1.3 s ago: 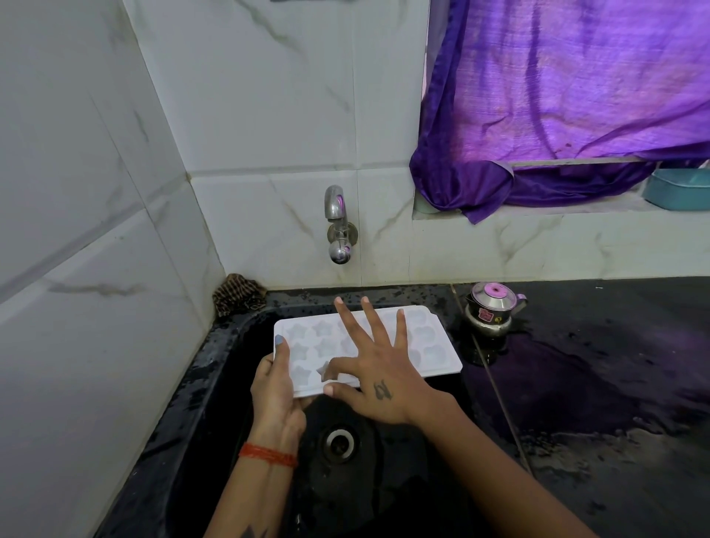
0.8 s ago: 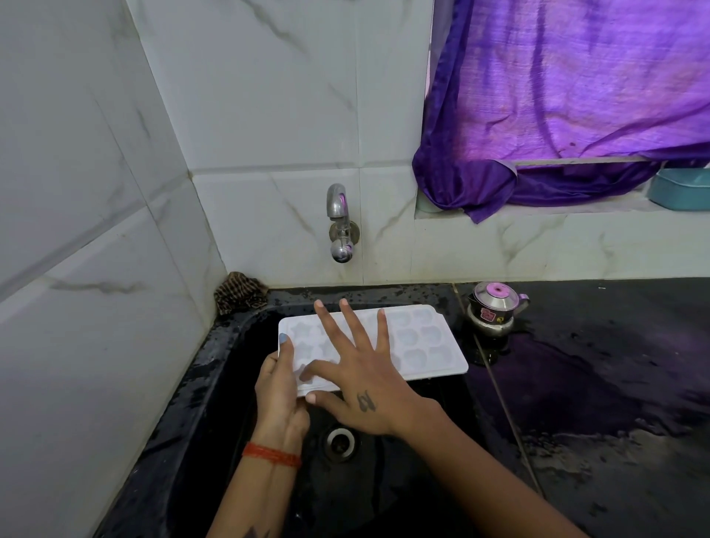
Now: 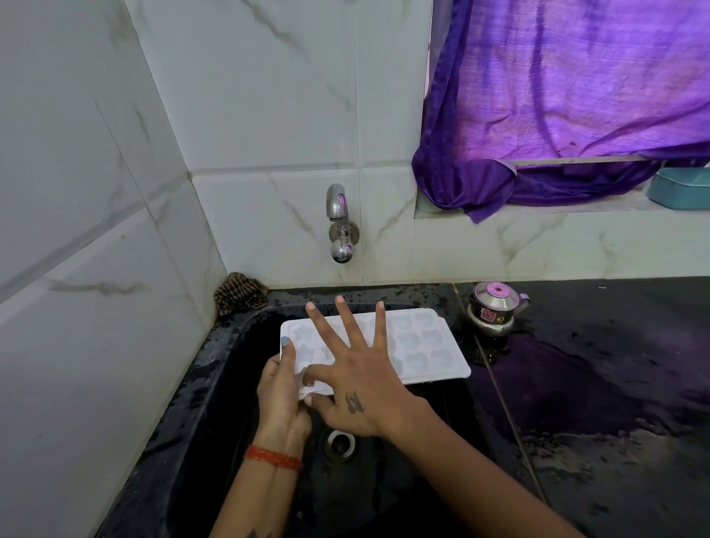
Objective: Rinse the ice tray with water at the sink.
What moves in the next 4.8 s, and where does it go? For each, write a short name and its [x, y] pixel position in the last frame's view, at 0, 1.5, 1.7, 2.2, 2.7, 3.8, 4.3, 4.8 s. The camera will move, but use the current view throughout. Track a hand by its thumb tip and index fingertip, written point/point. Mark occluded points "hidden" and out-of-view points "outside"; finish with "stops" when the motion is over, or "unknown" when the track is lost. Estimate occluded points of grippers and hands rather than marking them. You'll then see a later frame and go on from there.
white plastic ice tray: [373, 352] [370, 356] [368, 354] [355, 349] [353, 350] [364, 355] [363, 345] [361, 342]
left hand: [290, 335]/[306, 346] [283, 351]/[301, 347] [282, 351]/[303, 348] [269, 346]/[297, 348] [268, 342]/[284, 347] [296, 379]/[307, 378] [299, 375]/[297, 371] [297, 365]/[291, 358]
right hand: [308, 398]/[307, 391] [303, 357]/[325, 314] [283, 372]/[282, 332] [308, 402]/[288, 371] [378, 361]/[372, 325] [417, 330]/[421, 317] [417, 323]/[419, 308] [416, 317]/[418, 302]

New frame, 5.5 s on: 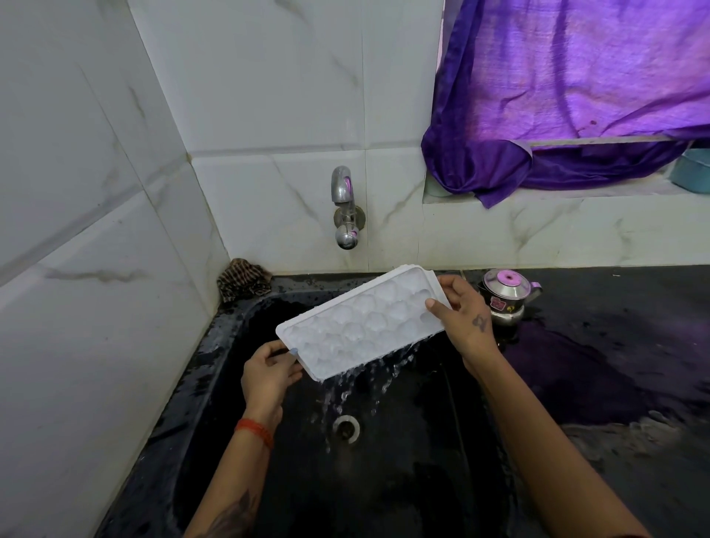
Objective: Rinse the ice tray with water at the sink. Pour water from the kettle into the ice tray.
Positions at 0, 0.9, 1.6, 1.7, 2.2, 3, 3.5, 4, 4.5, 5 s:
white plastic ice tray: [365, 323] [364, 313] [366, 311] [366, 311] [361, 311] [347, 321] [362, 346] [454, 383] [592, 405] [617, 411]
left hand: [296, 345]/[291, 341] [292, 339]/[287, 333] [291, 341]/[286, 336] [291, 342]/[286, 335] [284, 346]/[285, 337] [275, 346]/[271, 339] [292, 352]/[287, 344] [371, 394]/[367, 365] [506, 407]/[494, 384] [536, 411]/[519, 390]
right hand: [426, 301]/[426, 285] [428, 296]/[429, 279] [429, 297]/[432, 285] [429, 297]/[430, 282] [427, 295]/[430, 291] [427, 311]/[425, 312] [432, 341]/[439, 330] [521, 370]/[529, 359] [661, 394]/[663, 387] [686, 399]/[686, 392]

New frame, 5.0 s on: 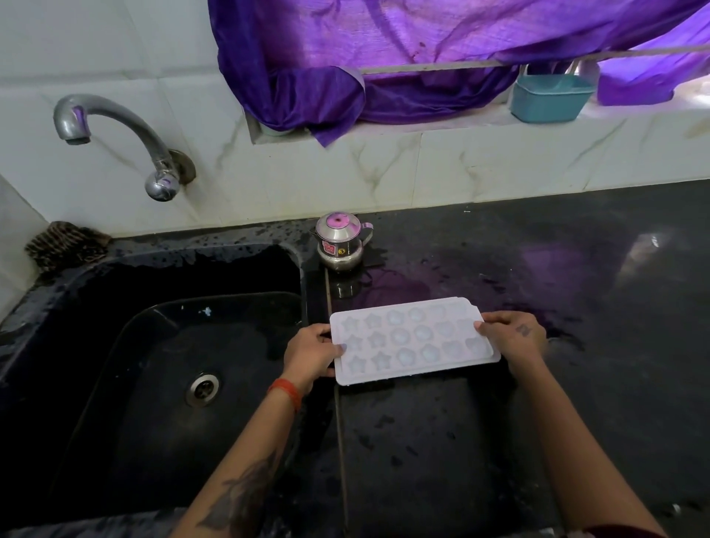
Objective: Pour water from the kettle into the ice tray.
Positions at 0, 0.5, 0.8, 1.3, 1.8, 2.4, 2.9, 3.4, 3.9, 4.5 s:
small steel kettle with lid: [341, 240] [341, 240] [341, 240] [339, 238] [344, 243] [377, 273] [396, 302] [399, 305] [399, 305] [397, 298]
left hand: [343, 348]/[338, 330] [343, 317]/[319, 301] [341, 279]/[316, 265] [350, 258]/[324, 242] [347, 255]/[335, 243] [382, 286]/[360, 262] [400, 318]/[384, 303] [402, 317]/[383, 305] [399, 315]/[384, 305] [400, 311]/[373, 295]
right hand: [477, 320]/[483, 314] [470, 296]/[484, 296] [418, 257]/[430, 254] [349, 214]/[363, 229] [353, 225]/[367, 242] [393, 249]/[409, 267] [412, 278]/[429, 297] [406, 276]/[429, 298] [400, 272]/[424, 293] [411, 272]/[426, 292]

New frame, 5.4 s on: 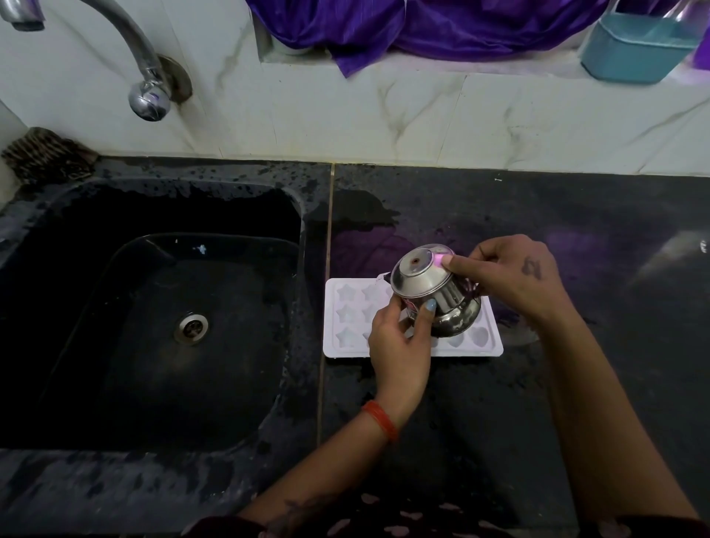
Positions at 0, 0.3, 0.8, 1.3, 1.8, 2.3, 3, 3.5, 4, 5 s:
small steel kettle with lid: [434, 288] [435, 288] [436, 284] [451, 290] [458, 292] [460, 290] [483, 294] [493, 295] [492, 290] [522, 294]
left hand: [431, 299]/[417, 283] [432, 299]/[419, 284] [436, 299]/[415, 275] [453, 302]/[434, 285] [454, 304]/[439, 288] [459, 301]/[441, 284] [483, 305]/[466, 290] [494, 305]/[487, 290] [492, 303]/[475, 283] [525, 303]/[509, 291]
right hand: [441, 251]/[463, 277] [443, 249]/[466, 277] [456, 256]/[470, 281] [465, 254]/[484, 284] [470, 253]/[491, 283] [476, 256]/[496, 285] [500, 256]/[517, 285] [504, 254]/[524, 284] [514, 261]/[533, 288] [536, 254]/[553, 282]

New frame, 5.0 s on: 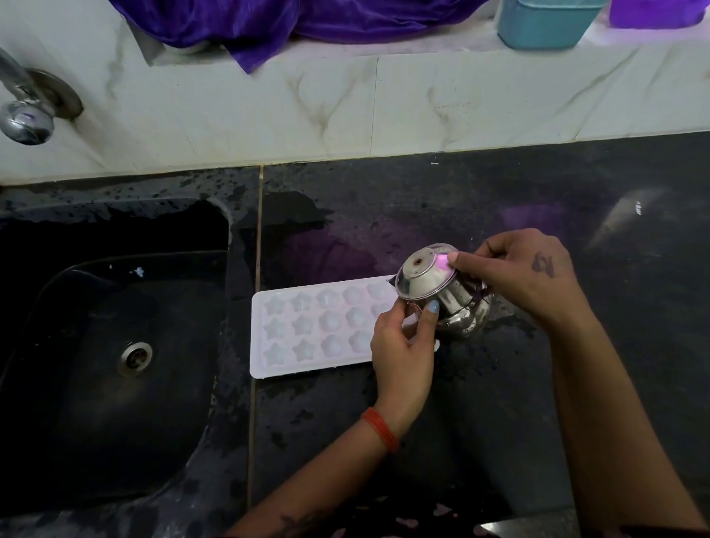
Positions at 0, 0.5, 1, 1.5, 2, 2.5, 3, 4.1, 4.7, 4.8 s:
small steel kettle with lid: [439, 288] [443, 287] [448, 281] [466, 287] [471, 288] [471, 283] [442, 286] [325, 312] stops
left hand: [441, 299]/[431, 285] [444, 296]/[433, 283] [450, 298]/[437, 278] [469, 297]/[462, 287] [473, 295]/[473, 289] [479, 294]/[469, 283] [453, 306]/[433, 284] [332, 327]/[321, 310] [336, 327]/[309, 306] [341, 327]/[315, 304]
right hand: [446, 246]/[468, 273] [453, 247]/[471, 275] [469, 251]/[488, 276] [478, 246]/[495, 273] [482, 246]/[497, 272] [491, 250]/[502, 273] [460, 251]/[476, 275] [309, 271]/[343, 288] [330, 276]/[352, 294] [336, 274]/[357, 296]

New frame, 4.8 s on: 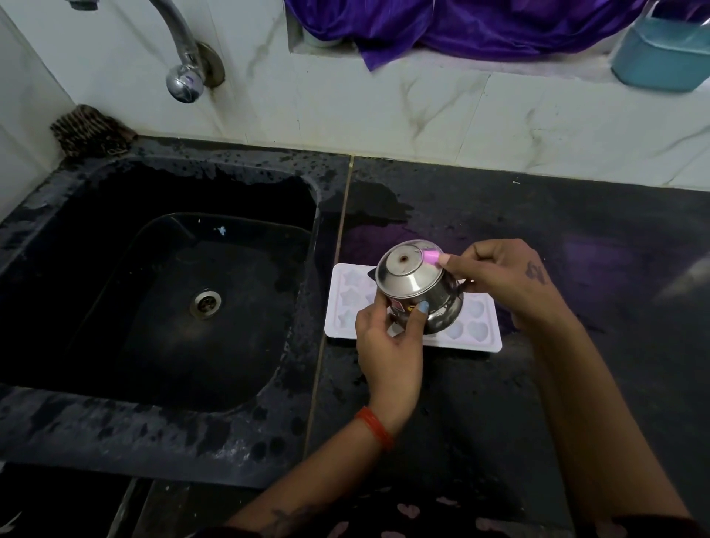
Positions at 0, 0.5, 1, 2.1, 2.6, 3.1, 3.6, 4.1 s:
small steel kettle with lid: [418, 285] [441, 295] [447, 296] [471, 302] [475, 302] [482, 295] [503, 304] [507, 305]
left hand: [423, 303]/[401, 280] [450, 312]/[429, 296] [461, 307]/[436, 294] [481, 315]/[462, 303] [487, 312]/[469, 300] [485, 320]/[465, 297] [507, 321]/[487, 300] [510, 319]/[499, 312]
right hand: [435, 253]/[450, 276] [441, 254]/[467, 281] [444, 255]/[472, 281] [472, 260]/[499, 289] [474, 261]/[501, 287] [508, 263]/[523, 291] [513, 265]/[533, 292] [507, 262]/[530, 289]

